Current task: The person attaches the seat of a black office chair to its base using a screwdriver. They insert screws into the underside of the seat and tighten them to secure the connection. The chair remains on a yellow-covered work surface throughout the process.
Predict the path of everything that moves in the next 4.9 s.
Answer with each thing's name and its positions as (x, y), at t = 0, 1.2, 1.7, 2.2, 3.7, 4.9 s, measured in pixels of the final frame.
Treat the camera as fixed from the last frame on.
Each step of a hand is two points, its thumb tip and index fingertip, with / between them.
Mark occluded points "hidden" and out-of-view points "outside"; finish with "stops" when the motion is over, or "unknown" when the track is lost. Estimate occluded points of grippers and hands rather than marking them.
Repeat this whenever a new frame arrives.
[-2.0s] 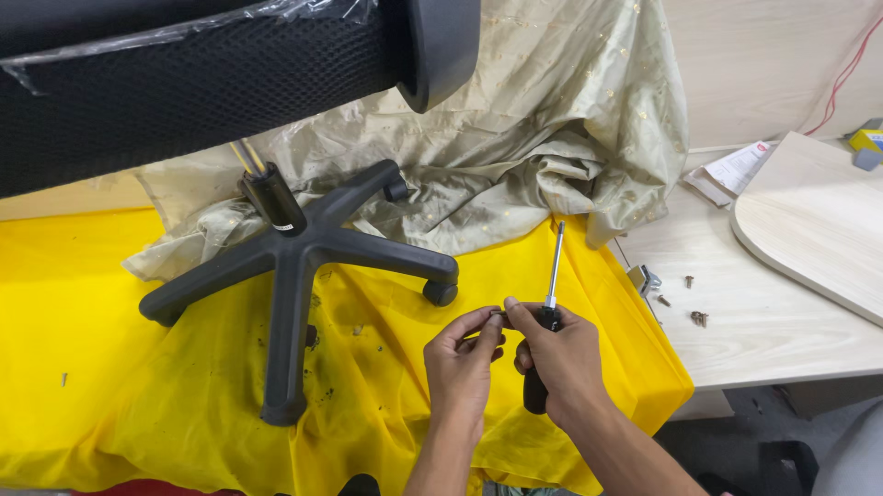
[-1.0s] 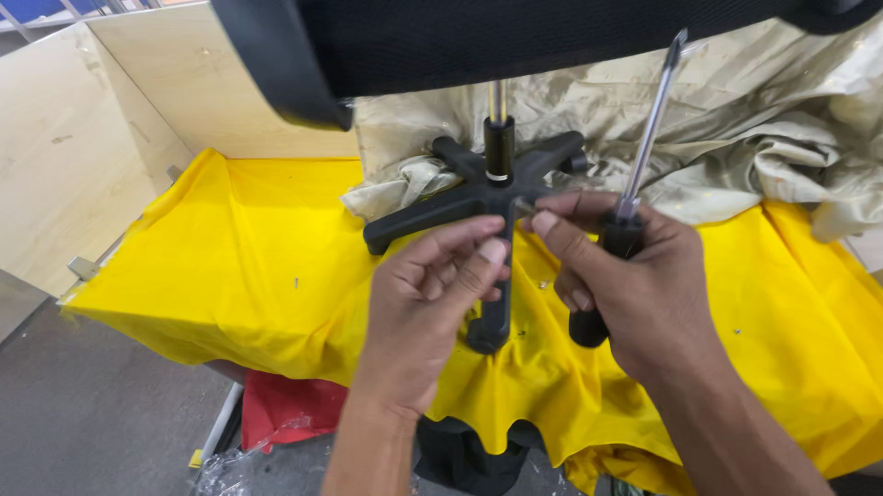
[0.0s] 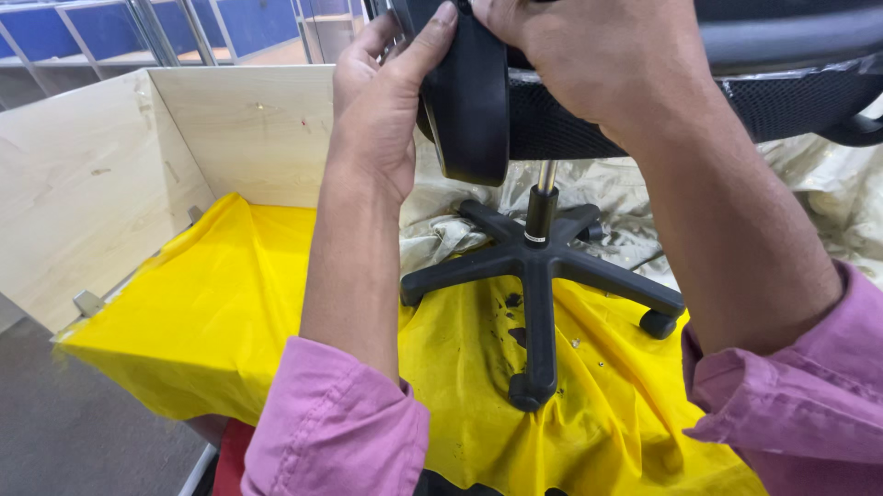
black-handled screwdriver: hidden outside (631, 40) (548, 435) (591, 56) (552, 9)
black office chair: (549, 117) (558, 108) (548, 93) (588, 100) (558, 109) (549, 106)
left hand: (449, 19)/(442, 1) outside/(449, 4) (475, 15)/(447, 9) outside/(401, 17) (453, 23)/(425, 14) (456, 11)/(434, 22)
right hand: (468, 6)/(485, 3) (465, 11)/outside (571, 59)/(581, 76) (562, 425)/(510, 422) (620, 113)/(646, 83) (609, 59)/outside

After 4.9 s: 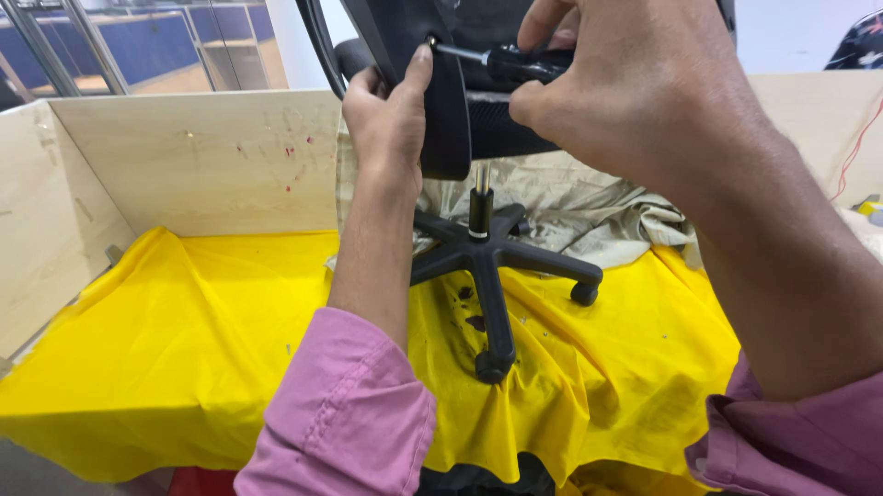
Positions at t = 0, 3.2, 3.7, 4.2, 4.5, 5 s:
black-handled screwdriver: (505, 61) hidden (541, 88) (531, 41) (494, 61) (445, 52)
small metal screw: (432, 41) hidden hidden (448, 47) (421, 42) (391, 51)
black office chair: (486, 124) (518, 136) (518, 136) (518, 136) (518, 136) (479, 130)
left hand: (425, 53)/(402, 59) (475, 68)/(480, 84) (464, 50)/(479, 65) (469, 30)/(485, 46) (464, 21)/(493, 39) (354, 36)/(358, 76)

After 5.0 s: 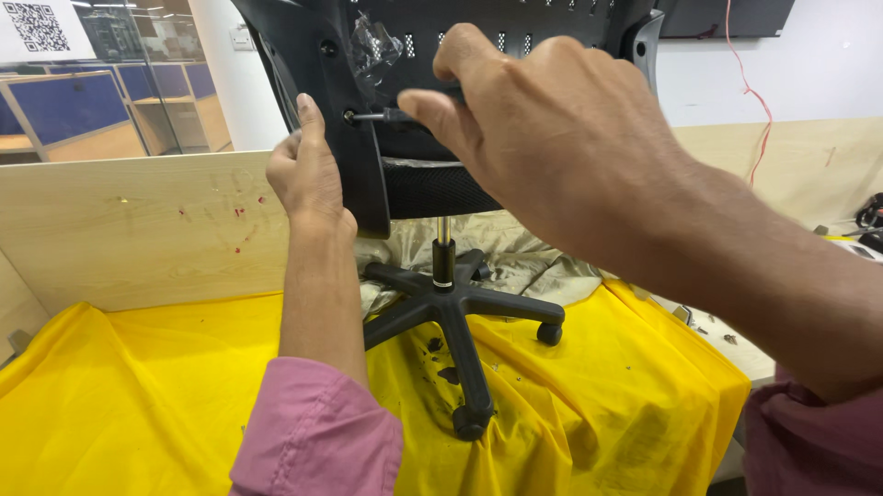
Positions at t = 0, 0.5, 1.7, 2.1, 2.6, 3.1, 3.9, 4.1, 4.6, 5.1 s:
black-handled screwdriver: (400, 116) (467, 301) outside (485, 490) (493, 484) (463, 475) (514, 316) (515, 318) (497, 250) (517, 168)
small metal screw: (349, 117) hidden (419, 117) (415, 122) (415, 122) (415, 122) (415, 122) (415, 122) hidden hidden
black office chair: (435, 179) (487, 159) (519, 161) (540, 161) (523, 160) (503, 163) (464, 176) (464, 176) (464, 176) (470, 189)
left hand: (309, 93)/(312, 127) (426, 137)/(399, 110) (418, 141)/(417, 129) (513, 150)/(506, 165) (494, 159)/(491, 174) (451, 145)/(451, 159) (464, 177)/(467, 204) (467, 212)/(470, 224) (432, 170)/(434, 184) (384, 118)/(372, 130)
right hand: (426, 109)/(464, 73) (471, 132)/(475, 138) (463, 199)/(446, 220) (404, 279)/(384, 302) (437, 331)/(384, 373) (441, 342)/(408, 423) (491, 141)/(471, 234) (479, 152)/(479, 252) (495, 306)/(495, 230) (514, 177)/(523, 169)

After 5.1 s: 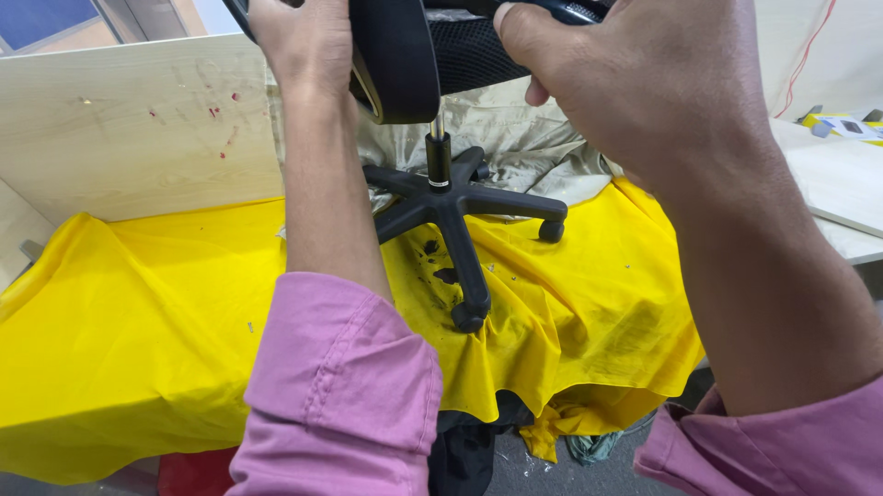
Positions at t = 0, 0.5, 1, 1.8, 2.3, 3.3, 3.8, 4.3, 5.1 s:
black-handled screwdriver: (513, 6) hidden hidden hidden outside outside outside outside outside
black office chair: (455, 55) (442, 59) (444, 57) (447, 54) (458, 32) outside outside outside outside
left hand: outside outside/(340, 0) outside/(340, 1) outside outside outside outside outside outside
right hand: (509, 19)/(522, 8) (487, 35)/(503, 38) (532, 25)/(522, 18) (565, 14)/outside outside outside (377, 24)/outside outside (389, 6)/outside

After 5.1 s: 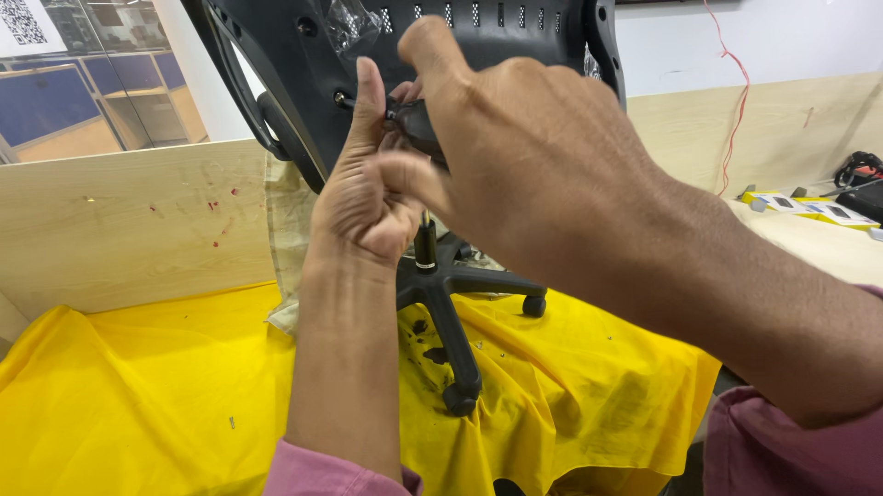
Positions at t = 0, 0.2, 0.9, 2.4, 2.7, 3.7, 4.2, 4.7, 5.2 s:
black-handled screwdriver: (406, 118) (404, 106) (362, 125) (413, 105) (421, 96) (426, 92) (423, 109) (433, 97) (423, 117)
small metal screw: (339, 98) (343, 98) (306, 99) (356, 110) (358, 109) hidden hidden (363, 104) (355, 109)
black office chair: (400, 69) (400, 69) (379, 161) (425, 168) (430, 168) (430, 157) (433, 161) (420, 161) (300, 89)
left hand: (359, 71)/(401, 94) (350, 71)/(384, 100) (297, 106)/(296, 99) (375, 128)/(310, 97) (375, 128)/(309, 98) (413, 109)/(392, 97) (419, 104)/(372, 86) (386, 114)/(283, 95) (392, 108)/(417, 108)
right hand: (398, 163)/(460, 120) (378, 144)/(452, 89) (381, 137)/(425, 112) (427, 101)/(460, 65) (436, 48)/(457, 22) (449, 106)/(493, 40) (439, 100)/(479, 85) (446, 103)/(485, 57) (431, 118)/(498, 93)

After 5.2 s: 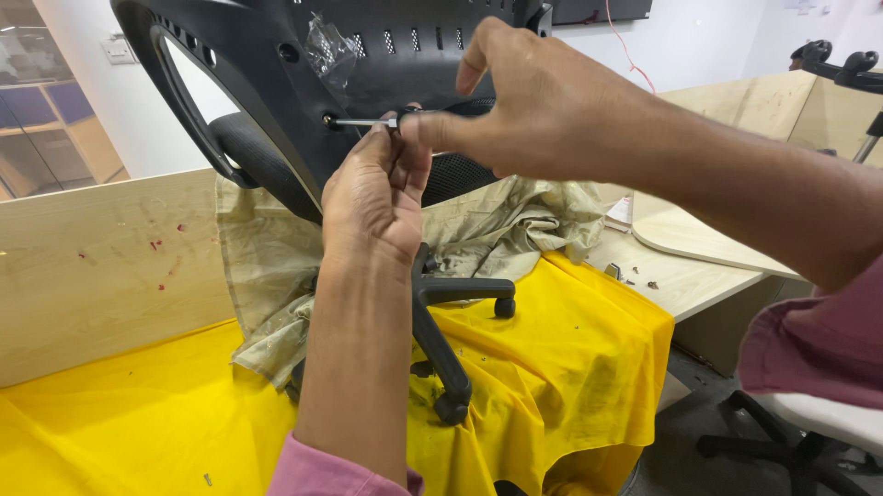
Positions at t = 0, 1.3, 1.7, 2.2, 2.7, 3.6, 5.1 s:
black-handled screwdriver: (406, 124) (325, 141) (305, 138) (304, 157) (301, 156) (363, 134) (405, 106)
small metal screw: (328, 121) (269, 120) (243, 122) (255, 126) (255, 126) (301, 127) hidden
black office chair: (441, 168) (441, 168) (441, 168) (441, 168) (345, 187) (374, 177) (403, 157)
left hand: (370, 118)/(393, 117) (298, 88)/(337, 119) (288, 93)/(303, 132) (283, 149)/(303, 158) (244, 74)/(233, 123) (284, 98)/(256, 120) (387, 116)/(358, 96)
right hand: (424, 122)/(480, 97) (319, 171)/(347, 119) (304, 191)/(311, 104) (290, 149)/(333, 182) (305, 162)/(345, 151) (379, 55)/(369, 104) (433, 128)/(450, 83)

